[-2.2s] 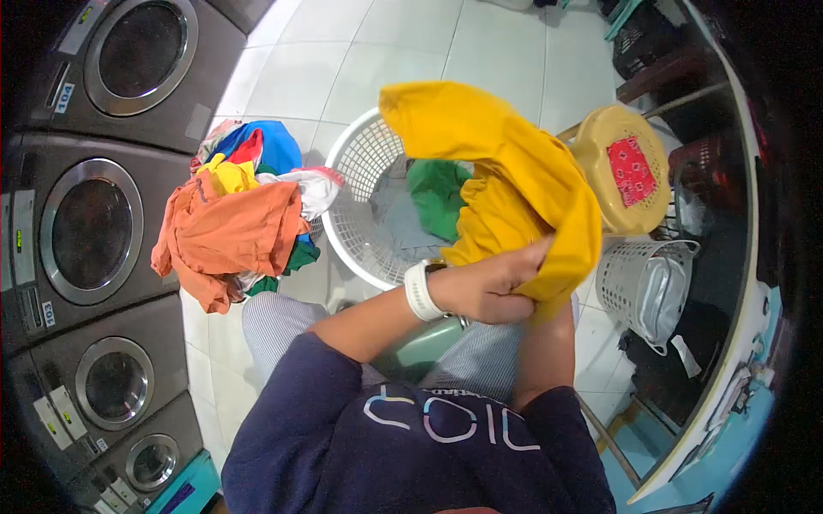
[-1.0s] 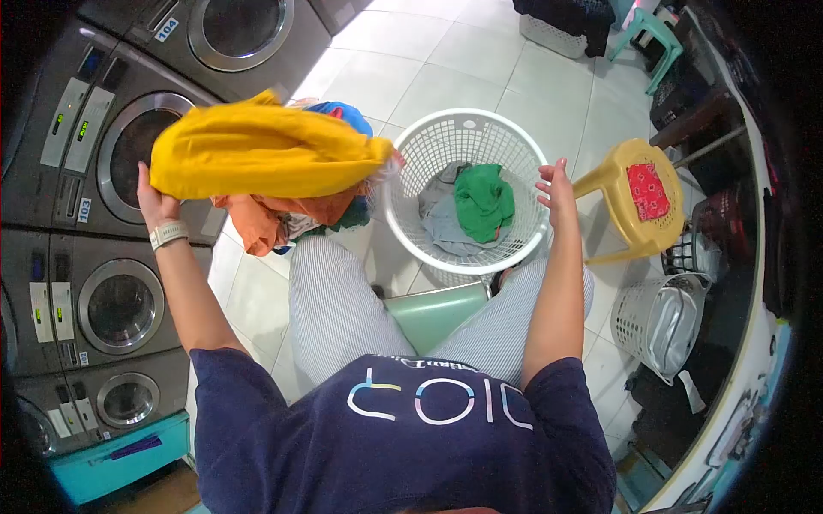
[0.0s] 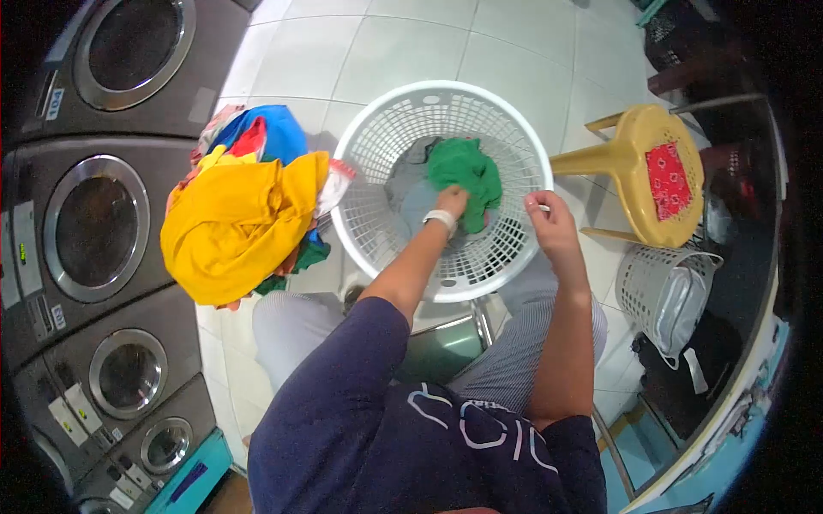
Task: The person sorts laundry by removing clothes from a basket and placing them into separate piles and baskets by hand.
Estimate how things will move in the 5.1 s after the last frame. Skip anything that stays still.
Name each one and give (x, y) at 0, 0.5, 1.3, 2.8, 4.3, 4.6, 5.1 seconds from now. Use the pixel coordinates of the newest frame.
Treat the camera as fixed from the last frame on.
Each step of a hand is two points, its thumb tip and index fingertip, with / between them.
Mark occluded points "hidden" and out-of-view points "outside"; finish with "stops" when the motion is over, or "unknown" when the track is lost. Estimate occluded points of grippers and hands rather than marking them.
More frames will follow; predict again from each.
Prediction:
green garment: (464, 177) (567, 223) (464, 247) (227, 246) stops
blue-gray shorts: (417, 206) (417, 206) (417, 206) (452, 207) (409, 353) outside outside
left hand: (465, 192)/(463, 193) (563, 372)/(578, 349) (260, 343)/(274, 311) (431, 212)/(426, 209) (206, 435)/(188, 413) unknown
right hand: (528, 201)/(529, 200) (585, 223)/(564, 190) (618, 211)/(605, 195) (544, 201)/(541, 196) unknown

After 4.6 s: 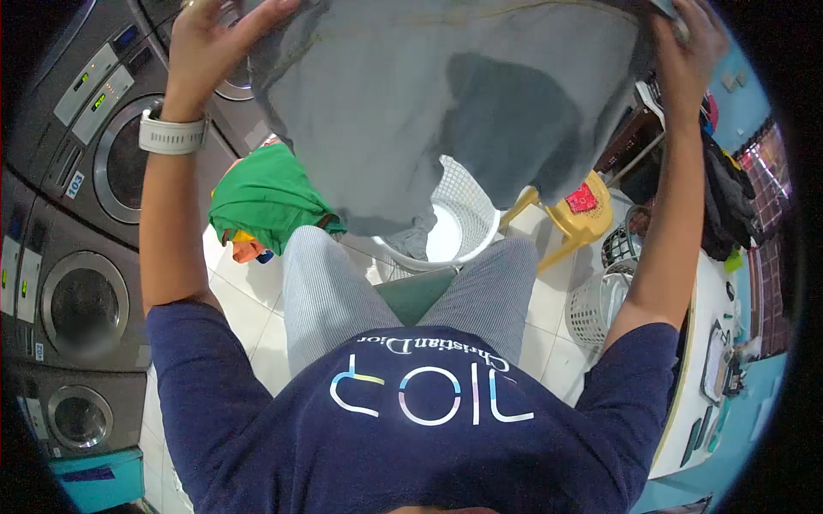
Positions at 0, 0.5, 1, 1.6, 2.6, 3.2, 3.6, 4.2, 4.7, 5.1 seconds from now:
green garment: (267, 197) (267, 197) (267, 197) (267, 197) (267, 197) (267, 197) (267, 197) (267, 197) (281, 185) (280, 182)
blue-gray shorts: (444, 109) (439, 123) (433, 155) (428, 150) (488, 188) (494, 192) (494, 196) (468, 174) (420, 192) (420, 192)
dark gray garment: (411, 238) (411, 238) (411, 238) (411, 238) (412, 242) (421, 195) (395, 158) (426, 205) (396, 227) (396, 227)
left hand: outside (275, 25)/(272, 17) (333, 76)/(329, 89) (428, 51)/(426, 33) (404, 225)/(399, 228) (435, 132)/(437, 133) (390, 104)/(375, 97) (439, 114)/(447, 115) (292, 170)/(275, 184) (280, 156)/(282, 161)
right hand: (641, 7)/outside (609, 64)/(612, 54) (557, 107)/(555, 113) (466, 93)/(511, 24) (520, 166)/(514, 172) (522, 172)/(515, 176) (518, 171)/(509, 178) (472, 154)/(470, 161) (455, 179)/(460, 176) (440, 179)/(441, 180)

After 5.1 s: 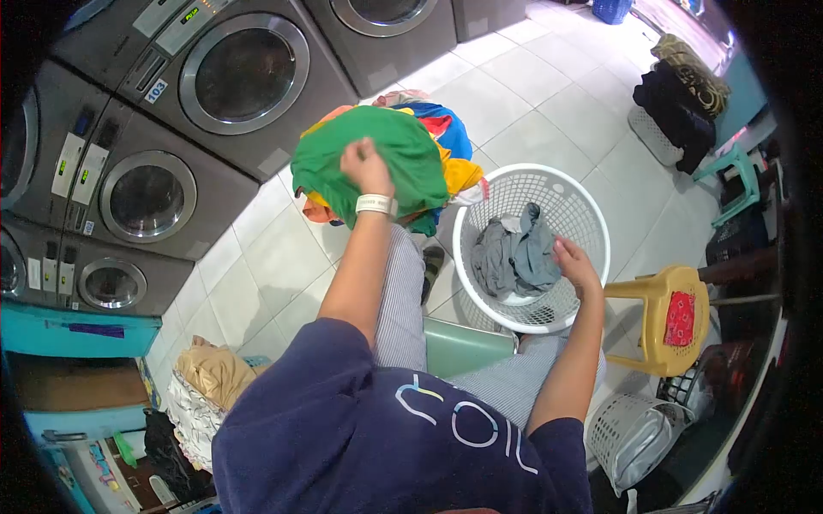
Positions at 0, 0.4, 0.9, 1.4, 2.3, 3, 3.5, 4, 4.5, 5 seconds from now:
mustard yellow garment: (459, 175) (459, 175) (378, 164) (499, 205) (522, 270) stops
green garment: (369, 161) (510, 200) (554, 265) (511, 263) (492, 275) stops
orange garment: (318, 211) (318, 211) (318, 211) (318, 211) (352, 155) (380, 145) (549, 236) (522, 207) stops
plain bright yellow shirt: hidden hidden (387, 109) (387, 109) (387, 109) (387, 109) (387, 109) (387, 130) (532, 247) (525, 246)
white shirt with red trim: (473, 191) (473, 191) (473, 191) (473, 191) (473, 191) (473, 191) (473, 191) (473, 191) (473, 191) (408, 169)
left hand: (370, 139)/(371, 145) (548, 262)/(550, 259) (383, 138)/(383, 136) (528, 305)/(539, 299) (407, 117)/(406, 121) (404, 94)/(406, 95) (519, 185)/(528, 175) (451, 124)/(447, 132) (475, 155)/(471, 149) (387, 138)/(382, 136)
right hand: (554, 246)/(555, 240) (578, 230)/(561, 222) (584, 226)/(581, 229) (541, 226)/(550, 210) (519, 223)/(512, 224) (547, 218)/(534, 214) (587, 239)/(574, 228) (528, 231)/(545, 223) (526, 258)/(546, 233) (532, 252)/(563, 220)

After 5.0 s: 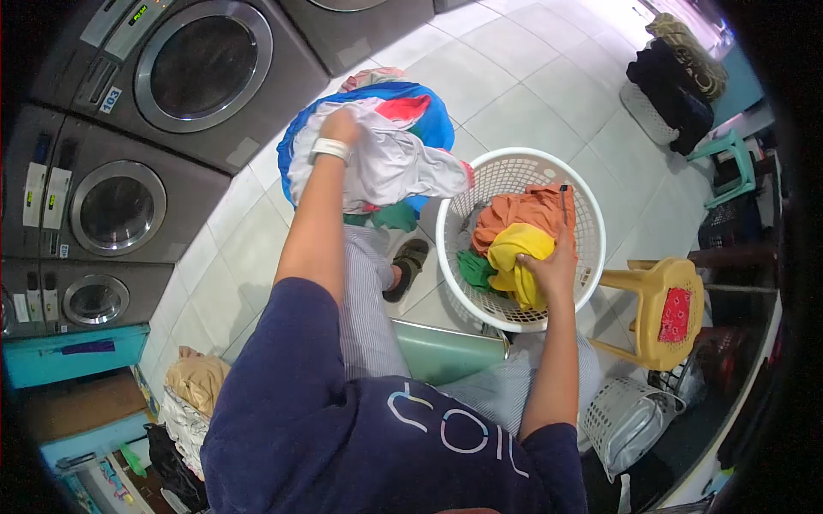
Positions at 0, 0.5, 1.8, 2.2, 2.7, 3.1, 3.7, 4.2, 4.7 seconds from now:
plain bright yellow shirt: (519, 257) (521, 275) (595, 280) (601, 298) (509, 317) (589, 304) (629, 327) (621, 313) (613, 311)
white shirt with red trim: (383, 157) (547, 228) (617, 239) (608, 247) (490, 264) (596, 249) (665, 286) (640, 268) (635, 259)
dark green shirt: (392, 216) (392, 216) (522, 181) (493, 210) (558, 252) (623, 207) (705, 309) (697, 278) (687, 274)
royal blue garment with white stripes: (360, 94) (360, 94) (360, 94) (360, 94) (360, 94) (354, 142) (557, 245) (567, 272) (567, 272)
sky blue shirt: (435, 123) (435, 123) (435, 123) (435, 123) (435, 123) (435, 123) (435, 123) (377, 142) (610, 196)
left hand: (357, 128)/(351, 126) (501, 160)/(501, 154) (517, 167)/(518, 158) (509, 172)/(516, 162) (528, 207)/(539, 197) (359, 147)/(347, 135) (533, 202)/(527, 188) (354, 159)/(329, 161) (577, 191)/(569, 183)
right hand: (525, 259)/(562, 223) (574, 257)/(591, 241) (641, 266)/(660, 260) (650, 275)/(660, 263) (569, 256)/(582, 233) (642, 278)/(644, 262) (668, 299)/(665, 279) (674, 297)/(667, 276) (675, 289)/(663, 262)

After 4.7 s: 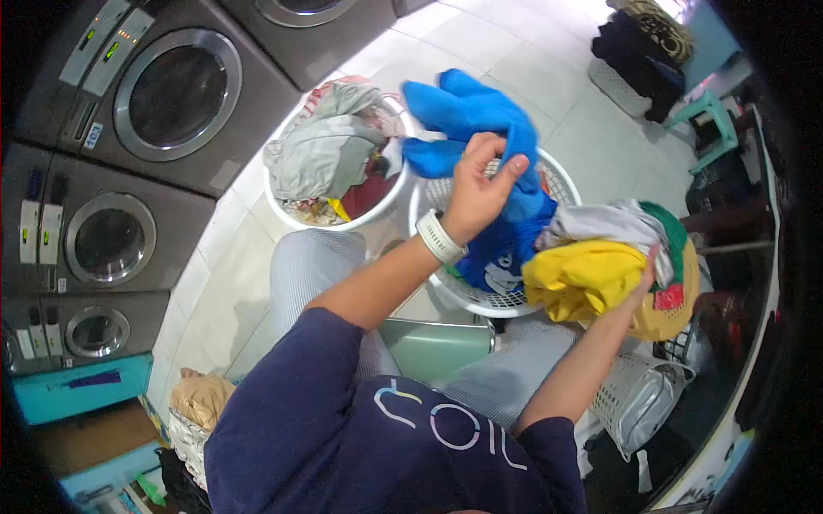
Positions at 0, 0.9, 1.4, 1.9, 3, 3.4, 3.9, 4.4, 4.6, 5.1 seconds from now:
plain bright yellow shirt: (585, 276) (568, 317) (612, 399) hidden hidden hidden hidden hidden hidden hidden
white shirt with red trim: (611, 226) (552, 319) (501, 378) (610, 371) (494, 387) (559, 356) (632, 322) stops
dark green shirt: (667, 231) (611, 213) (634, 248) (627, 337) (623, 315) (736, 246) (630, 288) stops
sky blue shirt: (478, 126) (597, 243) (615, 300) (602, 396) (581, 377) (725, 340) (679, 271) (673, 274) stops
red bandana: (669, 297) (669, 297) (669, 297) (671, 285) (663, 512) stops
left hand: (521, 157)/(512, 152) (570, 322)/(609, 240) (554, 363)/(568, 321) (560, 408)/(592, 360) (548, 390)/(576, 341) (706, 368)/(722, 296) (574, 325)/(574, 311) (351, 209)/(343, 200) (337, 191)/(330, 185) (323, 161)/(318, 164)
right hand: (655, 248)/(640, 223) (597, 263)/(611, 239) (657, 305)/(644, 290) (668, 295)/(672, 302) (534, 427)/(575, 396) (716, 370)/(719, 348) (666, 304)/(679, 305) unknown

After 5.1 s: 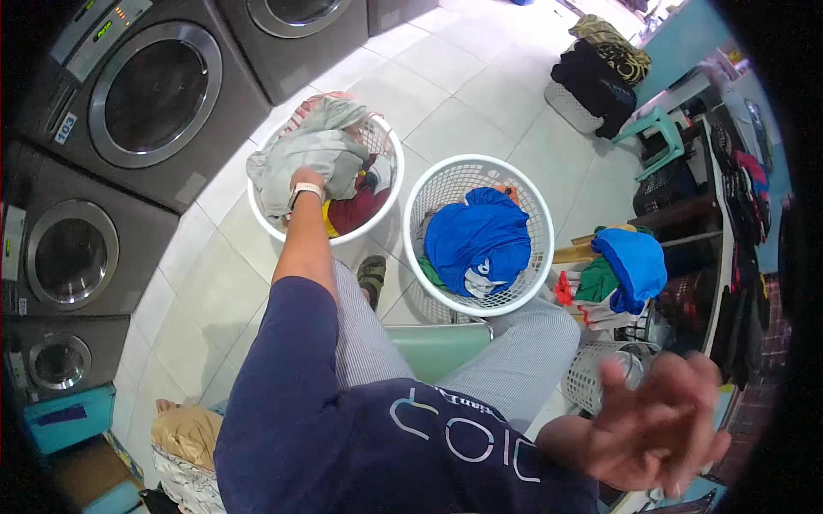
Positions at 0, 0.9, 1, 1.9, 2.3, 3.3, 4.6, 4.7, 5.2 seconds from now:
pale gray-green garment: (309, 157) (439, 221) (457, 270) (634, 194) (444, 222) stops
red and white striped garment: (304, 113) (304, 113) (304, 113) (310, 154) (312, 150) (496, 239) (506, 250) stops
yellow printed shirt: (328, 221) (328, 221) (328, 221) (328, 221) (328, 221) (324, 179) (694, 242) (706, 238) (644, 265)
left hand: (319, 174)/(311, 177) (467, 380)/(476, 372) (445, 418)/(459, 412) (300, 172)/(273, 162) (307, 170)/(295, 171) (304, 173)/(301, 177) (435, 255)/(434, 238) (439, 252)/(438, 236) (377, 170)/(383, 160)
right hand: (699, 449)/(673, 457) (554, 249)/(484, 235) (536, 255)/(480, 243) (769, 206)/(756, 180) (496, 256)/(509, 247) (529, 237)/(517, 245) (737, 238)/(739, 227) (733, 246)/(737, 239) (604, 281)/(625, 274)

